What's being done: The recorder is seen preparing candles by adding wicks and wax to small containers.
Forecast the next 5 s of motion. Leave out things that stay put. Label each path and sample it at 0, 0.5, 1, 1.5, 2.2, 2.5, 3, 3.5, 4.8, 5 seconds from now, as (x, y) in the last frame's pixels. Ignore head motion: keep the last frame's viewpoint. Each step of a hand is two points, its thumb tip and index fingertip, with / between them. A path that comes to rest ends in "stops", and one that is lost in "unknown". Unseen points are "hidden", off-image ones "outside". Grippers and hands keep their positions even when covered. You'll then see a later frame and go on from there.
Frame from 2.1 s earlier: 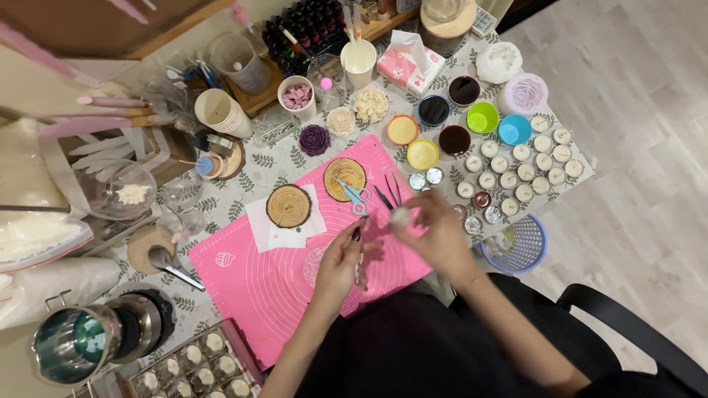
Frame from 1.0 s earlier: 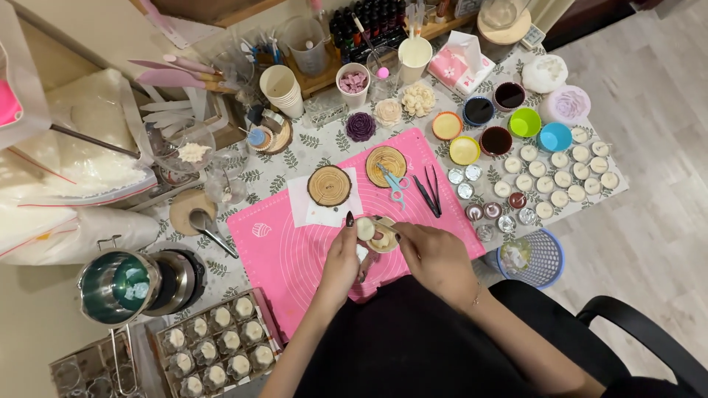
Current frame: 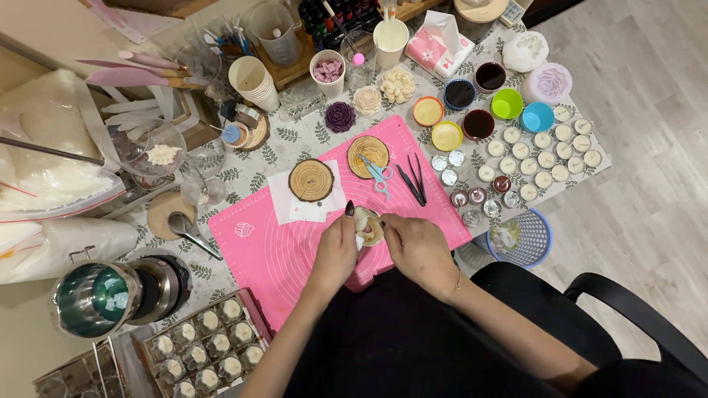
left hand: (349, 211)/(365, 227) (355, 212)/(366, 230) (351, 214)/(366, 234) (349, 207)/(368, 228) (348, 208)/(371, 206) (352, 214)/(364, 225) (350, 217)/(370, 223) (350, 214)/(375, 223) (355, 225)/(360, 211) (343, 224)/(344, 213)

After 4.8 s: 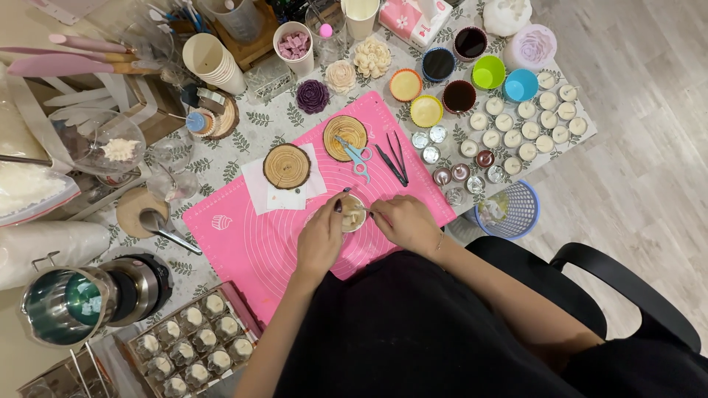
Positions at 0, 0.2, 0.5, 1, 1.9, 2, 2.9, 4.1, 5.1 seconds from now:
tealight in a foil cup: (342, 210) (334, 217) (331, 213) (332, 213) (339, 215) (340, 213) (333, 209) (360, 216) (452, 149)
wooden craft stick: (360, 210) (358, 211) (360, 207) (381, 207) (349, 207) (350, 207) (365, 209) (355, 207) (467, 135)
crumpled white tissue: (335, 234) (334, 235) (330, 231) (332, 231) hidden hidden (335, 232) (350, 236) (290, 222)
left hand: (336, 211)/(341, 195) (324, 209)/(325, 197) (317, 202)/(341, 204) (318, 200)/(343, 204) (328, 201)/(340, 205) (328, 200)/(340, 204) (325, 205)/(337, 202) (348, 209)/(373, 214) (278, 196)/(292, 192)
right hand: (376, 215)/(375, 211) (373, 217)/(371, 208) (381, 218)/(371, 200) (395, 215)/(388, 199) (373, 214)/(345, 194) (371, 210)/(352, 196) (395, 221)/(378, 207) (367, 234)/(362, 203) (471, 153)/(480, 138)

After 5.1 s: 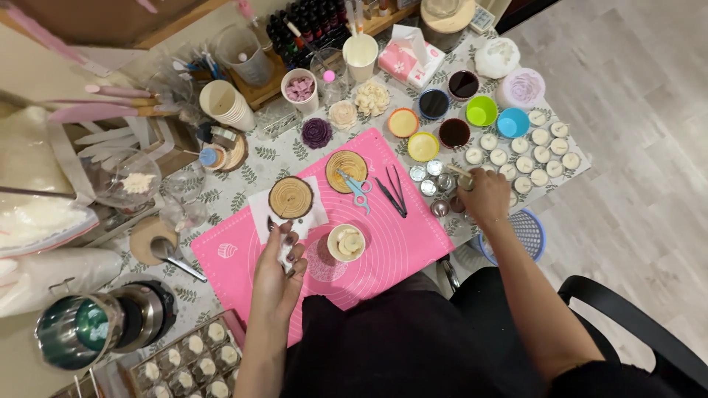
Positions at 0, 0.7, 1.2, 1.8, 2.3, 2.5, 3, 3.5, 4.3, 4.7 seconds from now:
tealight in a foil cup: (465, 181) (325, 250) (312, 253) (313, 252) (318, 248) (325, 249) (324, 249) (331, 245) (337, 244) (331, 245)
wooden craft stick: (458, 170) (328, 239) (332, 231) (327, 243) (333, 240) (337, 240) (338, 235) (347, 234) (353, 233) (346, 239)
crumpled white tissue: (287, 255) (324, 278) (315, 280) hidden hidden hidden hidden hidden hidden hidden
left hand: (275, 231)/(289, 226) (318, 250)/(332, 259) (304, 249)/(330, 248) (311, 242)/(330, 246) (318, 243)/(325, 234) (325, 242)/(335, 238) (318, 239)/(339, 247) (325, 234)/(348, 242) (329, 236)/(349, 239) (322, 233)/(339, 241)
right hand: (462, 187)/(470, 173) (332, 261)/(336, 235) (352, 237)/(344, 229) (343, 259)/(336, 242) (350, 256)/(342, 238) (350, 248)/(343, 244) (349, 239)/(338, 235) (358, 238)/(352, 234) (366, 236)/(356, 238) (357, 245)/(353, 238)

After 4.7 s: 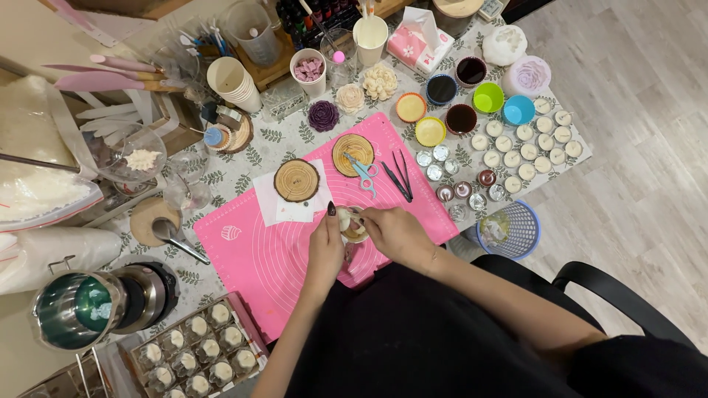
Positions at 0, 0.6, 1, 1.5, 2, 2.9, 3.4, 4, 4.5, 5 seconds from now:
tealight in a foil cup: (343, 220) (345, 224) (342, 222) (340, 220) (345, 222) (340, 228) (340, 223) (339, 222) (336, 215) (403, 213)
wooden craft stick: (355, 217) (355, 223) (355, 220) (355, 218) (361, 216) (348, 219) (350, 220) (363, 225) (398, 200) (422, 200)
crumpled white tissue: hidden hidden (339, 239) (336, 238) (336, 242) (335, 249) hidden hidden (335, 242) (393, 236)
left hand: (331, 211)/(347, 220) (342, 223)/(342, 223) (331, 212)/(344, 224) (326, 201)/(344, 234) (344, 220)/(340, 216) (326, 213)/(343, 243) (328, 211)/(338, 225) (327, 214)/(338, 214) (321, 208)/(349, 211) (398, 199)/(420, 221)
right hand: (366, 222)/(362, 216) (367, 229)/(361, 222) (367, 224)/(359, 220) (367, 221)/(356, 218) (372, 225)/(374, 217) (360, 227)/(350, 215) (366, 225)/(359, 222) (385, 235)/(371, 219) (416, 217)/(409, 205) (417, 227)/(419, 197)

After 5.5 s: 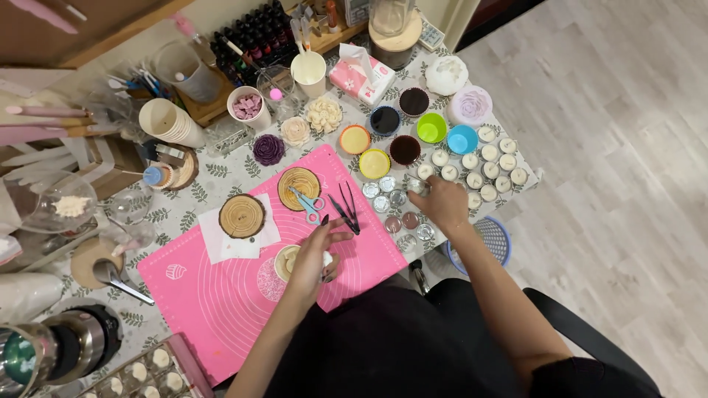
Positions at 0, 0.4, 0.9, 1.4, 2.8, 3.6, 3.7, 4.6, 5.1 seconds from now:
tealight in a foil cup: (425, 171) (425, 171) (425, 182) (395, 191) (239, 291) stops
wooden craft stick: hidden hidden hidden (395, 175) (288, 225) (277, 238) (286, 223) (270, 261) (289, 255)
crumpled white tissue: (326, 260) (327, 261) (290, 260) (277, 268) (209, 313) (250, 242) (241, 242) (240, 262) (183, 298)
left hand: (326, 224)/(344, 222) (324, 229)/(341, 228) (284, 229)/(300, 223) (281, 236)/(292, 240) (196, 293)/(201, 289) (269, 254)/(286, 247) (259, 253)/(269, 241) (260, 257)/(272, 254) (192, 291)/(197, 296)
right hand: (411, 195)/(428, 185) (415, 182)/(425, 177) (423, 189)/(429, 172) (389, 200)/(403, 183) (293, 256)/(296, 240) (281, 247)/(288, 245) (288, 245)/(290, 235) (280, 270)/(283, 265) (306, 266)/(305, 268)

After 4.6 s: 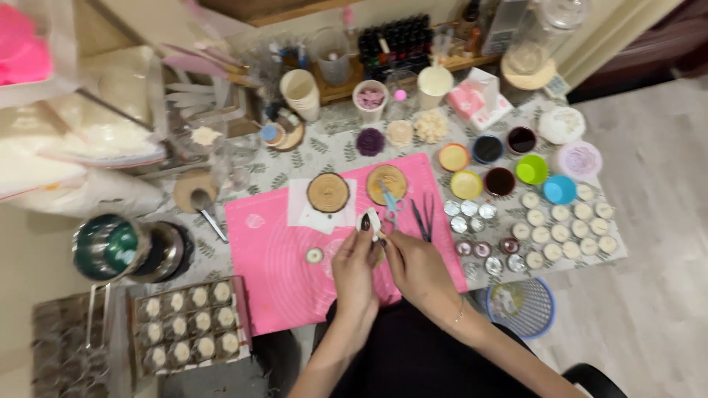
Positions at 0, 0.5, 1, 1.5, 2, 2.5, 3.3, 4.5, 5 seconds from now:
tealight in a foil cup: (314, 255) (314, 255) (314, 255) (307, 263) (342, 250) (355, 239) (364, 240) stops
wooden craft stick: (379, 233) (383, 237) (382, 237) (384, 243) (391, 247) (370, 236) (368, 236) (367, 245) (371, 244)
crumpled white tissue: (370, 222) (280, 242) stops
left hand: (366, 228)/(376, 229) (274, 242)/(273, 248) (296, 272)/(277, 261) (316, 269)/(298, 256) (351, 262)/(343, 237) (336, 236)/(354, 226) (359, 227)/(360, 227) (350, 232)/(361, 244) (353, 232)/(367, 247)
right hand: (388, 244)/(389, 241) (399, 251)/(392, 254) (396, 251)/(396, 243) (400, 257)/(398, 251) (404, 255)/(401, 249) (385, 248)/(384, 237) (374, 245)/(379, 246) (379, 249)/(377, 246) (385, 251)/(378, 252)

